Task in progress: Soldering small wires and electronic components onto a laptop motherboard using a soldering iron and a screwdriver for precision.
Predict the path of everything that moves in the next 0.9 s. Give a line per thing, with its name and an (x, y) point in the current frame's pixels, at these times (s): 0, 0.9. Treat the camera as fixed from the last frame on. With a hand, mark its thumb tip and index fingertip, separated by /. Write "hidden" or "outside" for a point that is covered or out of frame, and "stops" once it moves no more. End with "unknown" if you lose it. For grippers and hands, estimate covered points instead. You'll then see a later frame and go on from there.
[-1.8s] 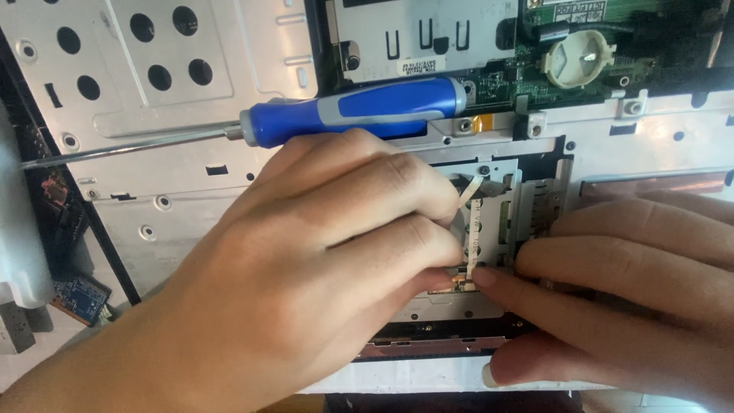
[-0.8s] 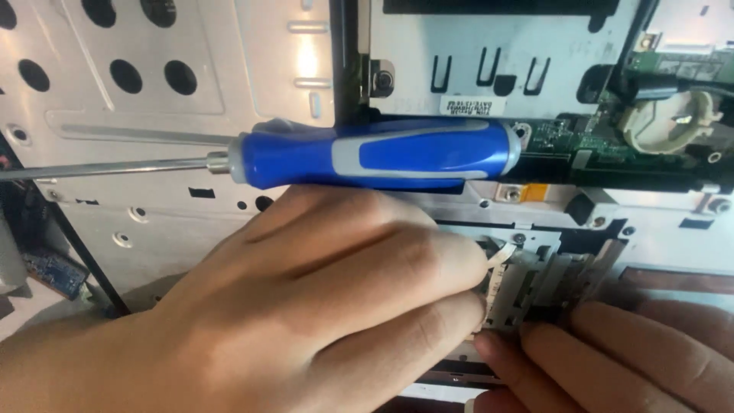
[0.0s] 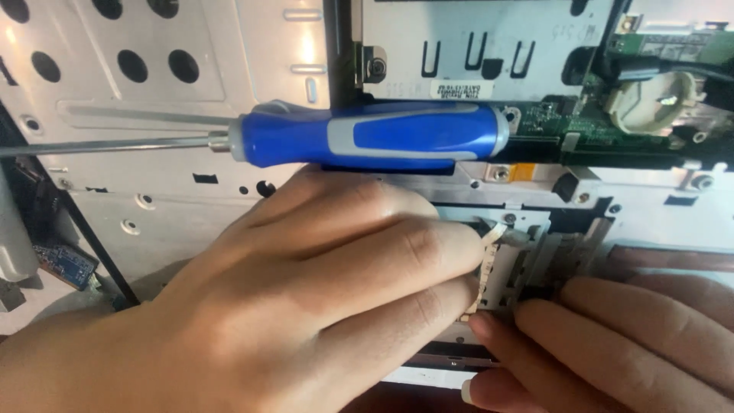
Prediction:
thin white ribbon cable: (486, 262) (494, 281)
left hand: (430, 296)/(434, 298) (471, 314)/(441, 325)
right hand: (481, 386)/(482, 327) (472, 388)/(504, 337)

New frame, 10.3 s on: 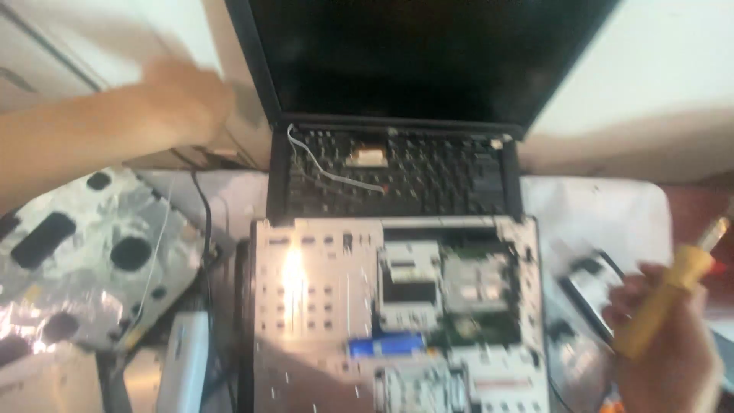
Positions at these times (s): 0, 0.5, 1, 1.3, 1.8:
blue and grey screwdriver: (358, 348) (358, 348) (358, 348) (371, 326) (321, 284)
wooden-handled soldering iron: (692, 262) (590, 328) (687, 373) (656, 317) (630, 269)
left hand: (202, 123)/(201, 130) outside (334, 396)/(330, 377) (373, 348)/(375, 320) (332, 290)/(335, 281)
right hand: (688, 292)/(646, 270) (624, 385)/(612, 355) outside/(718, 399) (696, 330)/(630, 314) (655, 315)/(626, 268)

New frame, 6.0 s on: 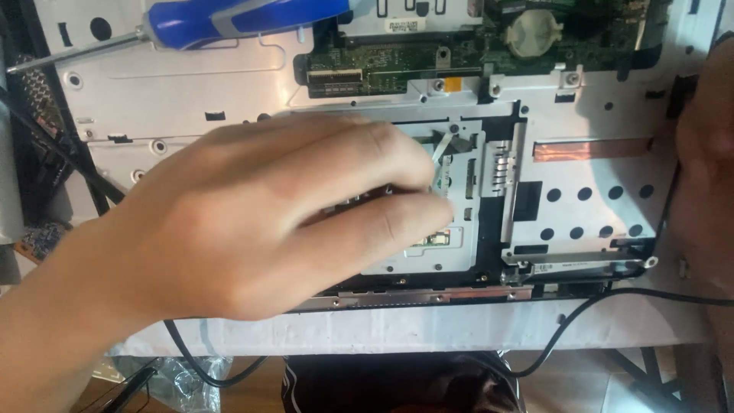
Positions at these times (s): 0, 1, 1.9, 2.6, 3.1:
wooden-handled soldering iron: hidden outside outside (662, 38) (659, 66)
thin white ribbon cable: (440, 170) (441, 175) (439, 166) (433, 202) (438, 201)
left hand: (411, 200)/(406, 217) (424, 224)/(413, 249) (411, 162)/(426, 131) (426, 184)/(394, 185) (434, 205)/(398, 182)
right hand: outside/(726, 155) outside outside/(710, 100) (454, 194)/(598, 182) (464, 199)/(592, 184)

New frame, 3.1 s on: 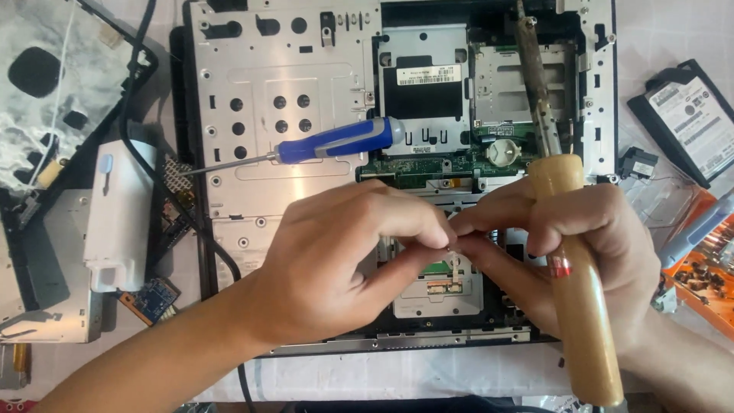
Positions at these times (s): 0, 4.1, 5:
wooden-handled soldering iron: (557, 181) hidden (700, 156)
thin white ribbon cable: (453, 250) (449, 215) (446, 246)
left hand: (451, 252)/(435, 236) (443, 252)/(443, 251) (438, 292)/(463, 297)
right hand: (467, 253)/(536, 239) (624, 185)/(610, 150) (707, 195)/(683, 186)

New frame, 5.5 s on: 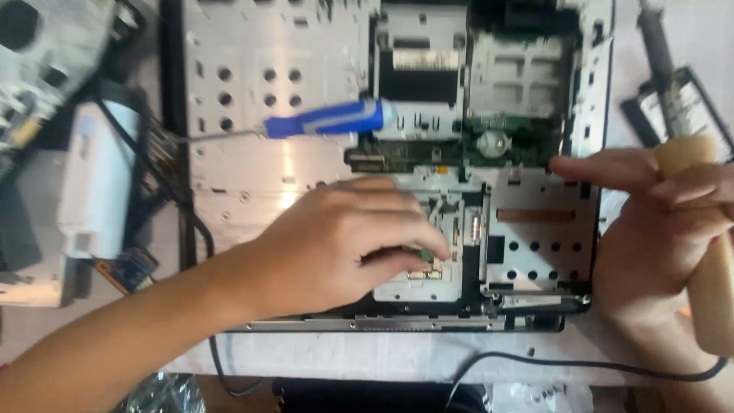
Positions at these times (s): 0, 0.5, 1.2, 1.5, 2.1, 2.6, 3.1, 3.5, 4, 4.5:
thin white ribbon cable: (437, 224) (436, 222) (434, 222) (434, 223) (436, 242) (436, 240) (436, 214) stops
left hand: (430, 268)/(444, 259) (427, 262)/(441, 247) (428, 260)/(438, 247) (430, 259)/(438, 245) (428, 265)/(435, 241) (427, 263)/(443, 237) (433, 257)/(438, 247) stops
right hand: (711, 187)/(664, 194) (634, 222)/(634, 158) (577, 230)/(583, 164) (584, 288)/(574, 169) (564, 221)/(569, 154) (565, 232)/(560, 163) (581, 211)/(571, 167) (573, 210)/(567, 171) (570, 204)/(574, 176) (579, 212)/(568, 168)

